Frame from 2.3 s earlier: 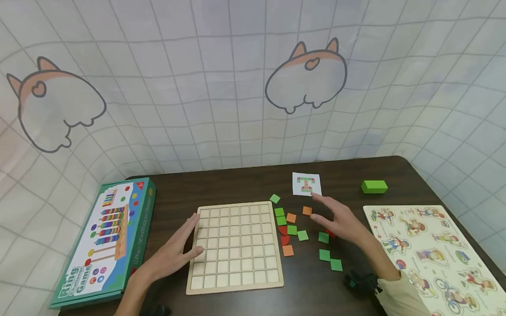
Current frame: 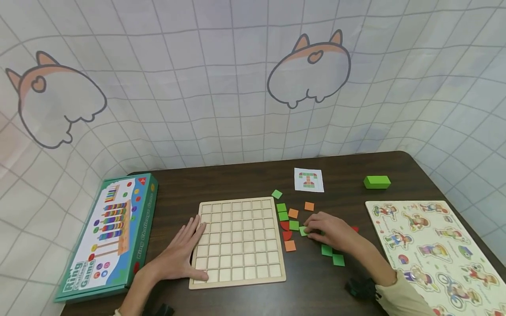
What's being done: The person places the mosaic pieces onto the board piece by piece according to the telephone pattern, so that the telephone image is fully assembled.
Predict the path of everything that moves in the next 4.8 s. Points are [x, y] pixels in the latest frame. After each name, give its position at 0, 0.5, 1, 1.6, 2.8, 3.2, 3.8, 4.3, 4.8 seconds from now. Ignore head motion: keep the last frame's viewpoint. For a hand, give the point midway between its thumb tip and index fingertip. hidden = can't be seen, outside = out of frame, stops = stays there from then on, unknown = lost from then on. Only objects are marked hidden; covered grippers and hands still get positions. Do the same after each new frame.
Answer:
green square tile: [294, 226] [294, 226] [294, 226] [294, 226] [294, 223] [231, 258] [224, 261] stops
right hand: [303, 233] [302, 230] [304, 228] [317, 217] [295, 226] [236, 253] [227, 260] [243, 237] [279, 215]

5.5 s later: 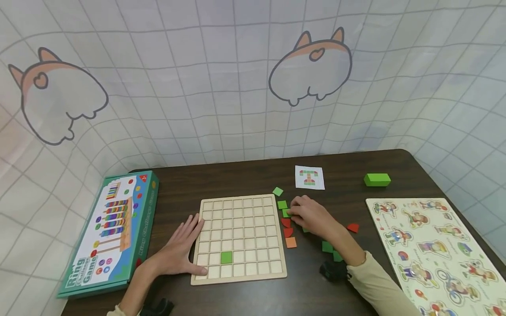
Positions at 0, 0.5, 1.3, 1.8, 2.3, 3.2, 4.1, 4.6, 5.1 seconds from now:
green square tile: [286, 212] [287, 214] [288, 216] [250, 245] [238, 255] stops
green square tile: [281, 205] [281, 205] [281, 205] [281, 205] [281, 205] [281, 204] [281, 206] [251, 253] [250, 255]
right hand: [288, 215] [287, 216] [289, 219] [254, 244] [239, 255] [280, 204] [280, 208] [252, 251] [251, 254]

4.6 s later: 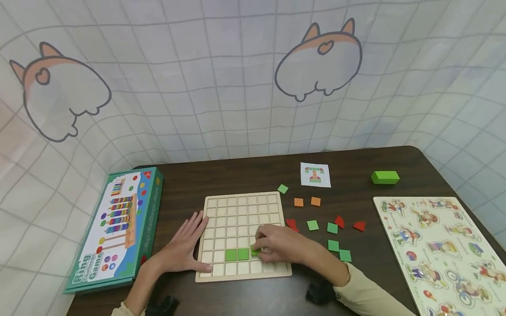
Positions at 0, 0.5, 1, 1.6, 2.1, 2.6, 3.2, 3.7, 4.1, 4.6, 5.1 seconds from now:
red quarter-circle tile: [293, 232] [293, 232] [293, 232] [293, 232] [294, 232] [285, 233] [274, 234] [255, 241] stops
right hand: [257, 249] [256, 253] [261, 235] [295, 228] [294, 235] [298, 232] [269, 234] [249, 239] [249, 239] [254, 237] [289, 220]

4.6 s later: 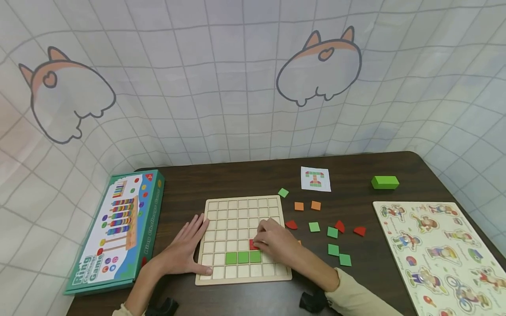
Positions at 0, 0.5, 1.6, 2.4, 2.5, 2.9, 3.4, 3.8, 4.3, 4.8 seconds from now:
red quarter-circle tile: [292, 225] [291, 225] [290, 218] [230, 247] stops
right hand: [255, 240] [289, 223] [284, 219] [230, 246] [230, 246] [229, 246] [242, 235] [294, 242] [299, 250] [299, 250]

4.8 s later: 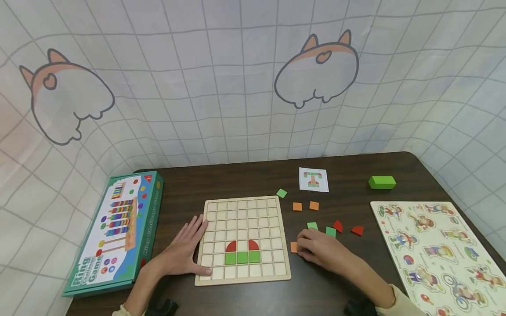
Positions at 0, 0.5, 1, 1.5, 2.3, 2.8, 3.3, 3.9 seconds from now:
orange square tile: [295, 248] [254, 244] [241, 246] stops
orange square tile: [297, 206] [297, 206] [297, 206] [297, 206] [297, 206] [297, 206] [297, 209] [288, 219]
right hand: [298, 250] [256, 246] [241, 245] [246, 241] [294, 215] [295, 218] [295, 214] [283, 219]

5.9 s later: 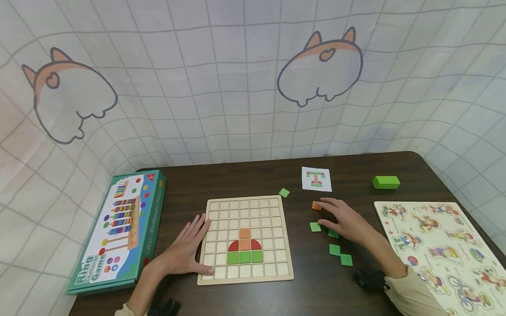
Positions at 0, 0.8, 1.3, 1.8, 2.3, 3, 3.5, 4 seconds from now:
orange square tile: [316, 205] [317, 206] [318, 212] [251, 223] [244, 223] stops
right hand: [315, 211] [314, 211] [313, 213] [252, 222] [241, 224] [268, 223] [309, 223] [314, 231]

